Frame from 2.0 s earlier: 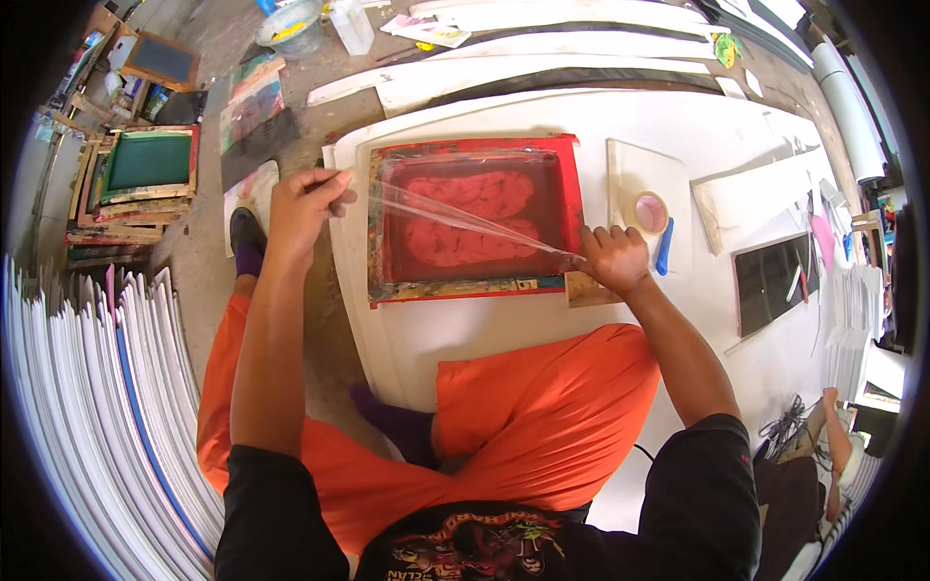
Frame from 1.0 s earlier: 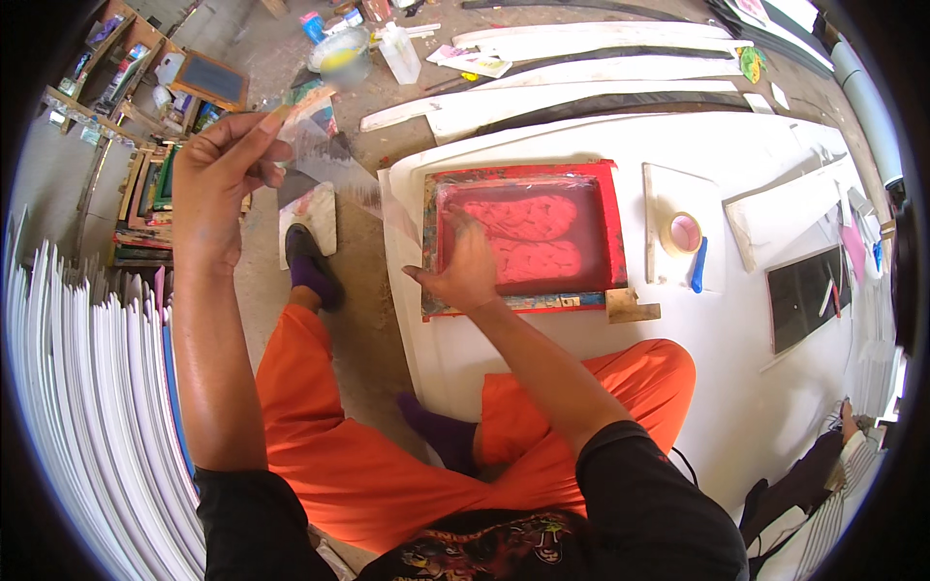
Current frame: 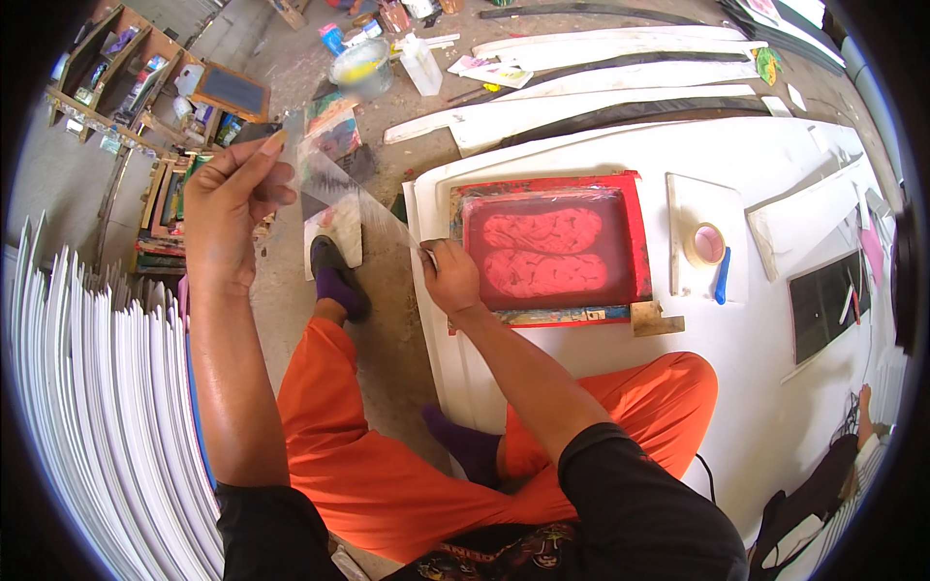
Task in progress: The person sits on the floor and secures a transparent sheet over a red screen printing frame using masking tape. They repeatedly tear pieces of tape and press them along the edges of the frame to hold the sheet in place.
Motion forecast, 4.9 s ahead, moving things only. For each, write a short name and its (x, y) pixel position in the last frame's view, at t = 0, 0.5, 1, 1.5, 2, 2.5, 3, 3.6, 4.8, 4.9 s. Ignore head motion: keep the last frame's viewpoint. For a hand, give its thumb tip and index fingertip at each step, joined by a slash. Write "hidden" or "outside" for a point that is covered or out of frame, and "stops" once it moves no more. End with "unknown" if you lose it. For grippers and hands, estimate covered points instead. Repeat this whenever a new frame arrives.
strip of clear tape: (360, 203) (510, 234) (553, 288) (545, 303) (549, 308) (551, 303) (549, 304) (546, 311) (548, 322) (548, 322)
left hand: (271, 142)/(275, 147) (395, 237)/(395, 241) (468, 286)/(459, 286) (468, 304)/(450, 296) (469, 308)/(456, 299) (471, 295)/(456, 289) (470, 299)/(458, 296) (469, 305)/(461, 301) (470, 323)/(472, 320) (472, 324)/(471, 320)
right hand: (423, 258)/(426, 244) (618, 244)/(616, 237) (645, 288)/(644, 281) (638, 304)/(634, 288) (640, 309)/(640, 303) (643, 302)/(639, 293) (635, 294)/(633, 285) (635, 309)/(631, 307) (637, 324)/(640, 327) (635, 323)/(639, 326)

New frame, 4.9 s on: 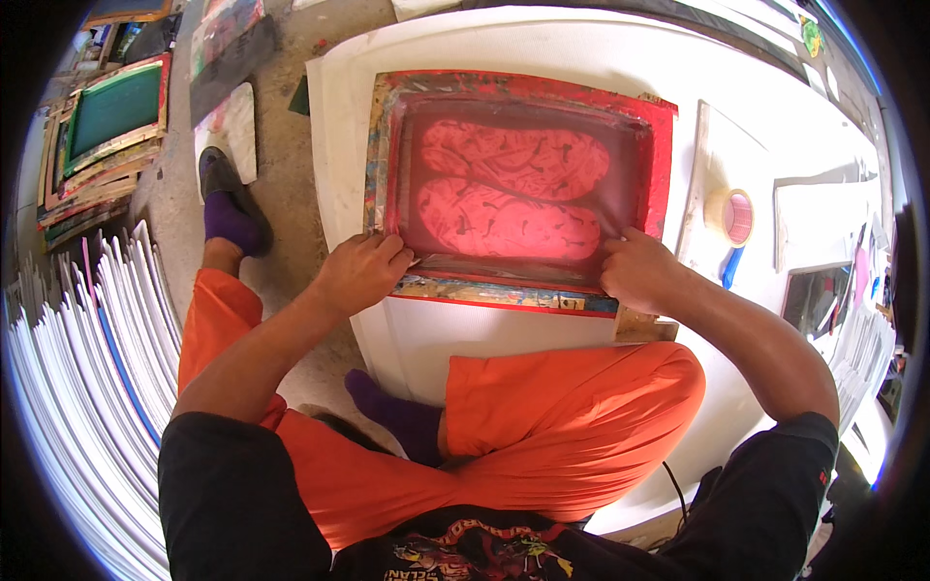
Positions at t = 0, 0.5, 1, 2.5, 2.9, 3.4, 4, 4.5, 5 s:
left hand: (400, 265)/(400, 259) (404, 305)/(397, 253) (440, 321)/(440, 266) (404, 297)/(403, 255) (400, 299)/(397, 268) (409, 297)/(397, 265) (410, 294)/(392, 268) (405, 293)/(396, 267) (425, 297)/(427, 268)
right hand: (620, 287)/(623, 289) (631, 300)/(621, 287) (591, 315)/(591, 283) (463, 304)/(440, 266) (457, 299)/(438, 264) (435, 306)/(422, 264) (421, 306)/(408, 266) (441, 302)/(428, 261) (488, 302)/(505, 273)

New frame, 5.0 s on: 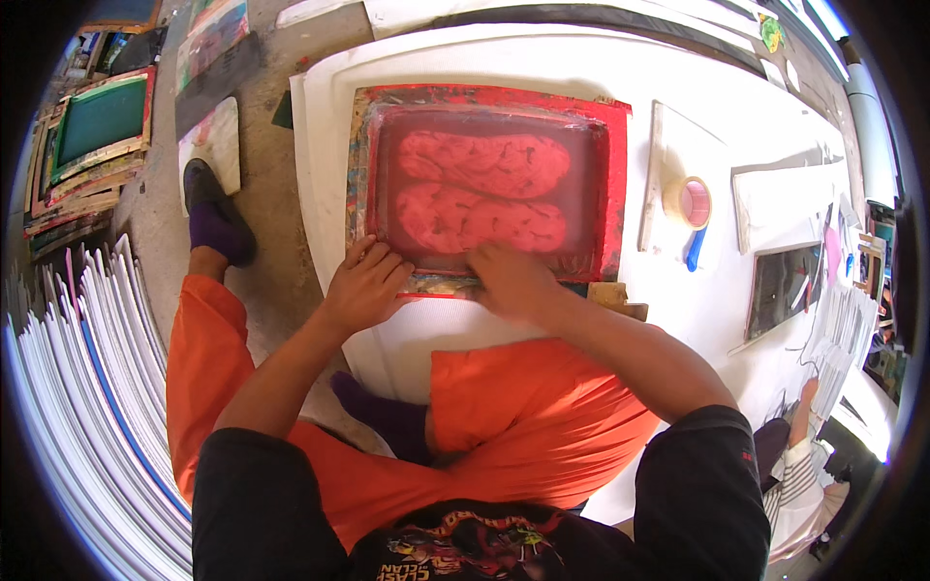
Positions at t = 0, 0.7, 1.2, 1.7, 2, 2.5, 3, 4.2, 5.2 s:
left hand: (404, 297)/(406, 268) (424, 300)/(418, 264) (461, 303)/(440, 266) (451, 304)/(426, 270) (476, 304)/(473, 267) (447, 301)/(442, 263) (443, 299)/(421, 265) (400, 293)/(373, 268) (387, 292)/(371, 266)
right hand: (464, 297)/(479, 270) (531, 310)/(553, 282) (532, 316)/(551, 274) (562, 302)/(586, 250) (566, 292)/(570, 264) (572, 294)/(591, 266) (575, 268)/(592, 248) (413, 296)/(411, 270) (417, 287)/(402, 262)

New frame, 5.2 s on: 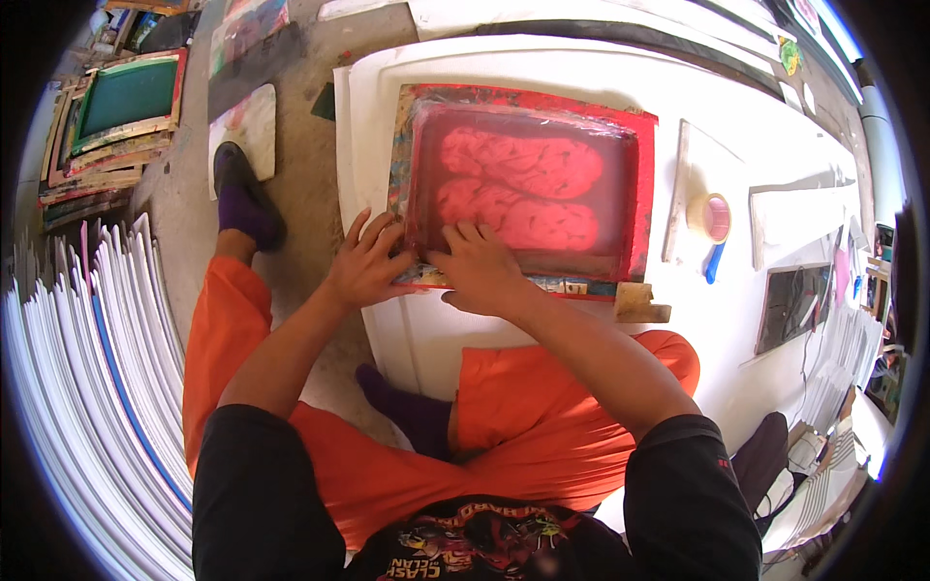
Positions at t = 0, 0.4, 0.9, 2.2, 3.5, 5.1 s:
left hand: (419, 288)/(405, 261) (422, 286)/(409, 246) (418, 285)/(413, 242) (420, 282)/(410, 243) (474, 297)/(463, 259) (445, 289)/(420, 261)
right hand: (449, 284)/(437, 258) (462, 296)/(452, 261) (459, 294)/(448, 258) (586, 297)/(580, 270) (611, 299)/(620, 263) (597, 311)/(604, 274)

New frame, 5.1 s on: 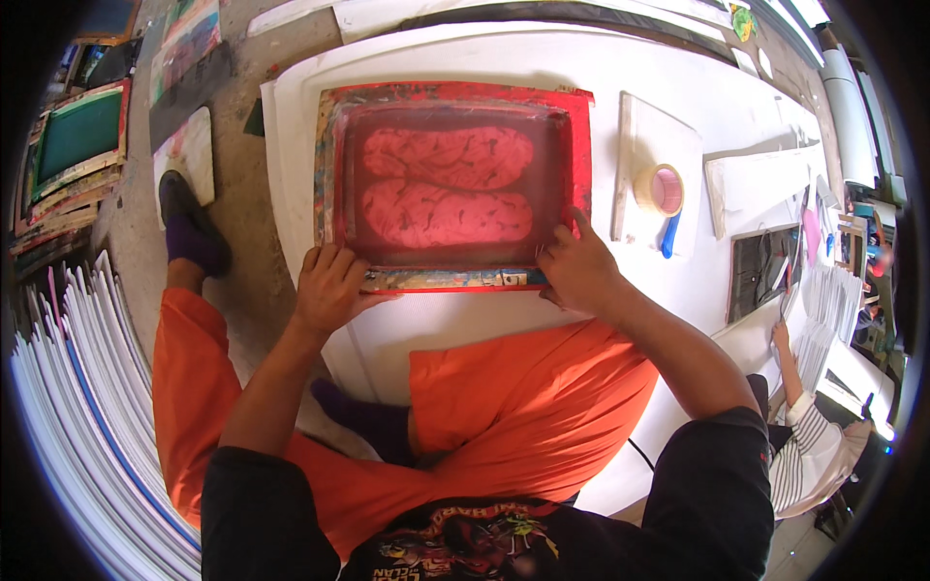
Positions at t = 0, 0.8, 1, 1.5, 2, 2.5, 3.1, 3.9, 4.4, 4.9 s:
red screen printing frame: (453, 186) (432, 154) (415, 134) (425, 157) (430, 172) stops
roll of clear tape: (658, 190) (658, 190) (658, 190) (658, 190) (658, 190) (658, 190) (638, 189) (498, 251) (441, 272) (478, 260)
left hand: (388, 294)/(360, 269) (398, 284)/(404, 257) (392, 269)/(397, 244) (410, 285)/(410, 257) (411, 292)/(379, 270) (418, 288)/(376, 250) (570, 208)/(538, 191) (479, 208)/(466, 197) (420, 221)/(421, 224) (417, 243)/(404, 242)
right hand: (548, 298)/(552, 260) (506, 266)/(502, 243) (503, 242)/(502, 227) (512, 254)/(509, 242) (497, 265)/(489, 239) (553, 230)/(567, 198) (639, 198)/(644, 190) (509, 251)/(514, 218) (440, 289)/(461, 247) (475, 278)/(480, 226)

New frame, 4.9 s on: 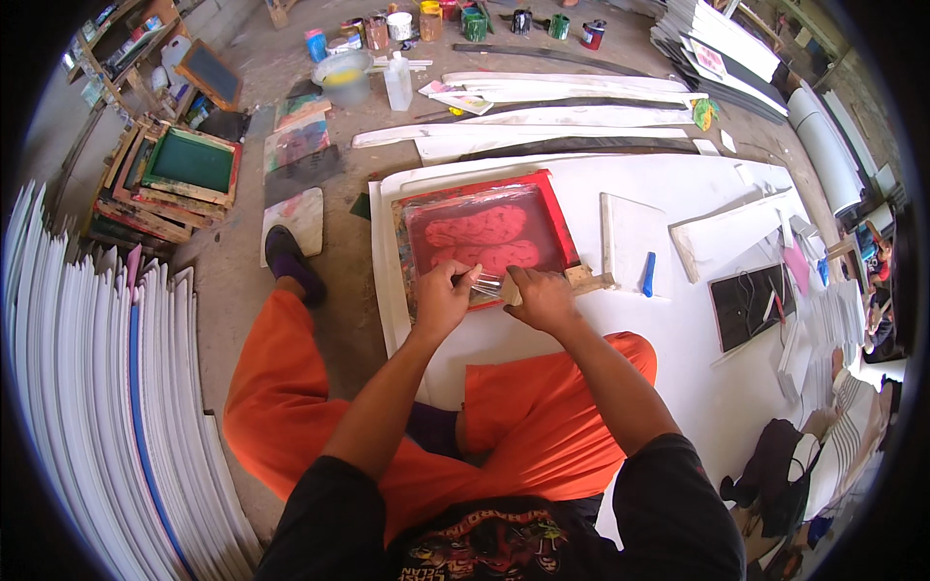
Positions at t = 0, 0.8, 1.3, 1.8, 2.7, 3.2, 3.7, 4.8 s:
roll of clear tape: (513, 288) (537, 285) (588, 247) (595, 244) (587, 258) stops
blue utility knife: (648, 273) (648, 273) (648, 273) (648, 273) (648, 273) (648, 273) (648, 273) (593, 251)
left hand: (478, 267)/(469, 273) (446, 258)/(441, 271) (434, 259)/(434, 271) (444, 265)/(444, 276) (425, 283)/(419, 294) (414, 283)/(414, 292) (408, 288)/(405, 296) (399, 287)/(399, 294)
right hand: (511, 309)/(513, 272) (537, 303)/(544, 274) (598, 252)/(575, 232) (615, 242)/(588, 235) (594, 256)/(586, 250) (593, 266)/(582, 249) (595, 269)/(580, 246) (596, 265)/(595, 243)

